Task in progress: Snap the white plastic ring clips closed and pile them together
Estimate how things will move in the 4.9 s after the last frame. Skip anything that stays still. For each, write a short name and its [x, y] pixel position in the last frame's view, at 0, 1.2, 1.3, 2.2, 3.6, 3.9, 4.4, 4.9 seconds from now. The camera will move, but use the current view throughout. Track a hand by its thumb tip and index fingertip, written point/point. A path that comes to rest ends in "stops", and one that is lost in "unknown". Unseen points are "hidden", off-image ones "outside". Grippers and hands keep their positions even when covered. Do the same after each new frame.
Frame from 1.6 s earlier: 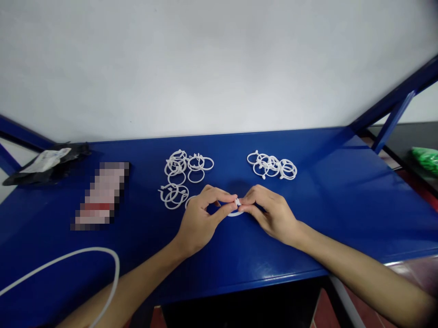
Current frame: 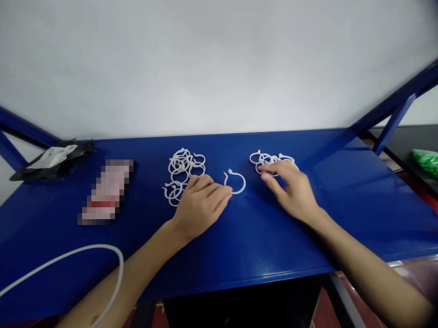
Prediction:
white plastic ring clip: [235, 183] [239, 210] [240, 210] [284, 156] [281, 152] [281, 152] hidden hidden
white plastic ring clip: hidden hidden hidden hidden [240, 208] [238, 205] [286, 158] hidden
left hand: [227, 193]/[231, 192] [236, 205]/[240, 214] [237, 205]/[241, 212] [208, 177]/[206, 180] [233, 203]/[236, 212] [234, 202]/[235, 208] [202, 172]/[204, 167] [202, 171]/[205, 170]
right hand: [263, 176]/[258, 171] [249, 211]/[243, 218] [247, 211]/[242, 217] [283, 156]/[281, 155] [245, 212]/[241, 215] [241, 208]/[237, 209] [283, 156]/[280, 154] [286, 156]/[281, 153]

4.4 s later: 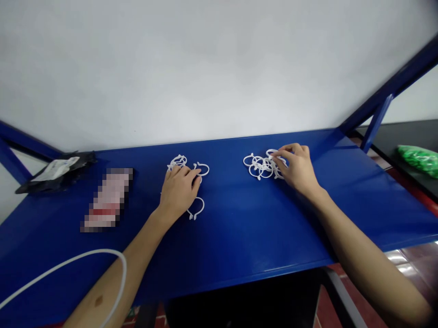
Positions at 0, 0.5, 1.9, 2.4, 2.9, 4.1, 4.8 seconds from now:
white plastic ring clip: [202, 169] [199, 167] [232, 201] [233, 199] [275, 160] hidden hidden
white plastic ring clip: [197, 179] [197, 179] [197, 179] [197, 179] [199, 180] [229, 192] [233, 200]
left hand: [199, 176]/[201, 171] [199, 175]/[202, 174] [228, 199]/[231, 203] [226, 199]/[229, 198] [204, 187]/[204, 183] [234, 208]/[235, 212] [231, 202]/[233, 203]
right hand: [275, 157]/[272, 155] [277, 157]/[273, 154] [240, 205]/[234, 204] [238, 205]/[235, 205] [270, 160]/[267, 159] [234, 198]/[237, 204] [239, 206]/[234, 208]

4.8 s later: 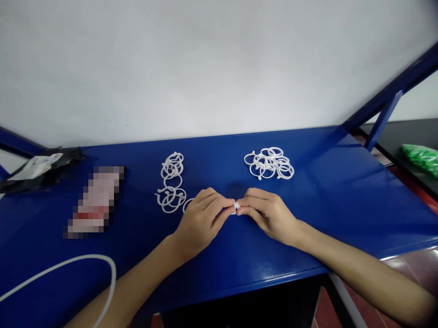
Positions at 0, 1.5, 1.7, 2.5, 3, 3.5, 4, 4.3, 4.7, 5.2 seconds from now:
white plastic ring clip: [235, 208] [280, 166] hidden hidden hidden hidden hidden hidden hidden hidden
white plastic ring clip: [190, 207] [209, 196] [221, 198] [229, 200] [234, 209] [234, 204] [279, 161] hidden hidden hidden
left hand: [232, 206]/[234, 207] [210, 190]/[208, 193] [221, 197]/[221, 201] [225, 196]/[227, 199] [229, 204]/[233, 207] [229, 205]/[231, 204] [178, 192]/[193, 185] [187, 192]/[197, 186] [195, 192]/[199, 190] [202, 189]/[204, 188]
right hand: [240, 211]/[235, 211] [272, 168]/[278, 166] [245, 199]/[245, 187] [240, 215]/[234, 210] [238, 211]/[238, 210] [240, 208]/[238, 208] [271, 160]/[273, 155] [255, 168]/[260, 148] [252, 172]/[261, 148] [252, 174]/[256, 148]

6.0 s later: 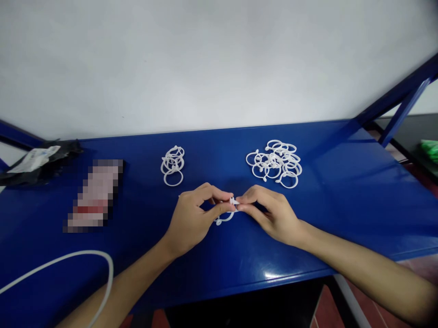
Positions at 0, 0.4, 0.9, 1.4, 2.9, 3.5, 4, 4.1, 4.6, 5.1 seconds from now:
white plastic ring clip: [233, 203] [235, 210] [232, 212] [285, 160] hidden hidden hidden hidden hidden hidden
white plastic ring clip: [225, 214] [225, 214] [226, 207] [220, 190] [234, 214] [237, 201] [238, 206] [238, 206] [238, 206] [285, 162]
left hand: [234, 203]/[231, 198] [233, 203]/[238, 213] [225, 195]/[224, 198] [214, 182]/[212, 186] [228, 197]/[233, 202] [227, 194]/[232, 197] [234, 201]/[239, 199] [233, 200]/[239, 200] [232, 205]/[237, 202] [185, 197]/[197, 187]
right hand: [241, 210]/[238, 207] [245, 214]/[237, 218] [238, 218]/[235, 216] [275, 157]/[277, 158] [246, 218]/[241, 214] [244, 201]/[239, 193] [243, 205]/[241, 205] [244, 208]/[240, 207] [245, 210]/[239, 211] [276, 162]/[276, 159]

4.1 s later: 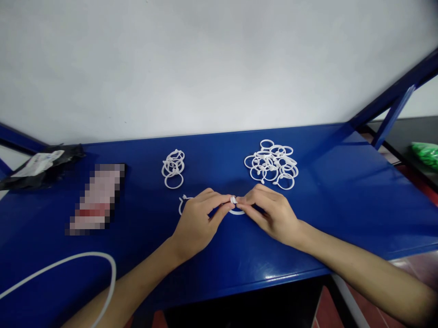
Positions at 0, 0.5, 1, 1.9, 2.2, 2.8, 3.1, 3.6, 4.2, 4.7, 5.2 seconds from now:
white plastic ring clip: [236, 206] [235, 206] [280, 164] hidden hidden hidden hidden hidden hidden hidden hidden
white plastic ring clip: [188, 205] [188, 205] [190, 208] [231, 201] [232, 205] [234, 209] [274, 150] [272, 150] hidden hidden hidden
white plastic ring clip: hidden hidden hidden hidden hidden hidden hidden hidden [192, 176] [213, 185] [217, 184]
white plastic ring clip: hidden hidden hidden hidden hidden hidden hidden hidden [193, 180] [206, 190] [212, 197]
white plastic ring clip: hidden hidden hidden hidden hidden hidden hidden hidden [191, 183] [206, 197] [204, 210]
left hand: [231, 201]/[237, 201] [230, 206]/[236, 203] [185, 199]/[197, 189] [228, 202]/[229, 190] [229, 202]/[233, 199] [232, 207]/[234, 207] [178, 167]/[182, 155] [177, 167]/[177, 164] [194, 172]/[195, 170] [211, 181]/[214, 178] [214, 186]/[214, 179]
right hand: [242, 209]/[238, 207] [243, 210]/[237, 211] [272, 164]/[273, 162] [239, 208]/[238, 201] [239, 208]/[237, 205] [243, 213]/[236, 214] [270, 152]/[268, 152] [271, 149]/[265, 151] [240, 179]/[233, 175] [220, 191]/[222, 192] [224, 189]/[225, 188]

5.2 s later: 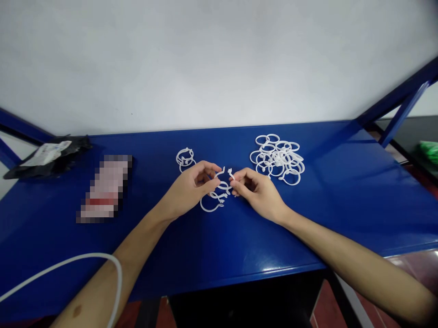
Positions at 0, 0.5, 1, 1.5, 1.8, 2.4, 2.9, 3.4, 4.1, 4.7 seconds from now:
white plastic ring clip: [224, 178] [228, 174] [229, 173] [232, 172] [234, 170] [227, 184] [233, 193] [275, 151] hidden hidden
white plastic ring clip: [219, 190] [220, 187] [214, 174] [214, 172] [208, 177] [210, 172] [210, 172] [211, 175] [214, 181] [221, 188]
white plastic ring clip: [211, 202] [210, 200] [210, 187] [211, 176] [209, 175] [204, 174] [200, 172] hidden hidden [210, 178]
left hand: [221, 179]/[220, 173] [220, 185]/[221, 172] [210, 171]/[213, 167] [205, 169]/[209, 170] [199, 173]/[211, 173] [225, 179]/[228, 176] [230, 189]/[235, 197] [205, 173]/[213, 167] [210, 172]/[210, 175] [208, 171]/[213, 171]
right hand: [231, 183]/[231, 182] [232, 180]/[235, 182] [235, 176]/[238, 180] [237, 172]/[241, 179] [239, 171]/[243, 177] [232, 187]/[232, 182] [237, 197]/[231, 201] [270, 149]/[266, 148] [247, 174]/[240, 167] [232, 195]/[224, 193]

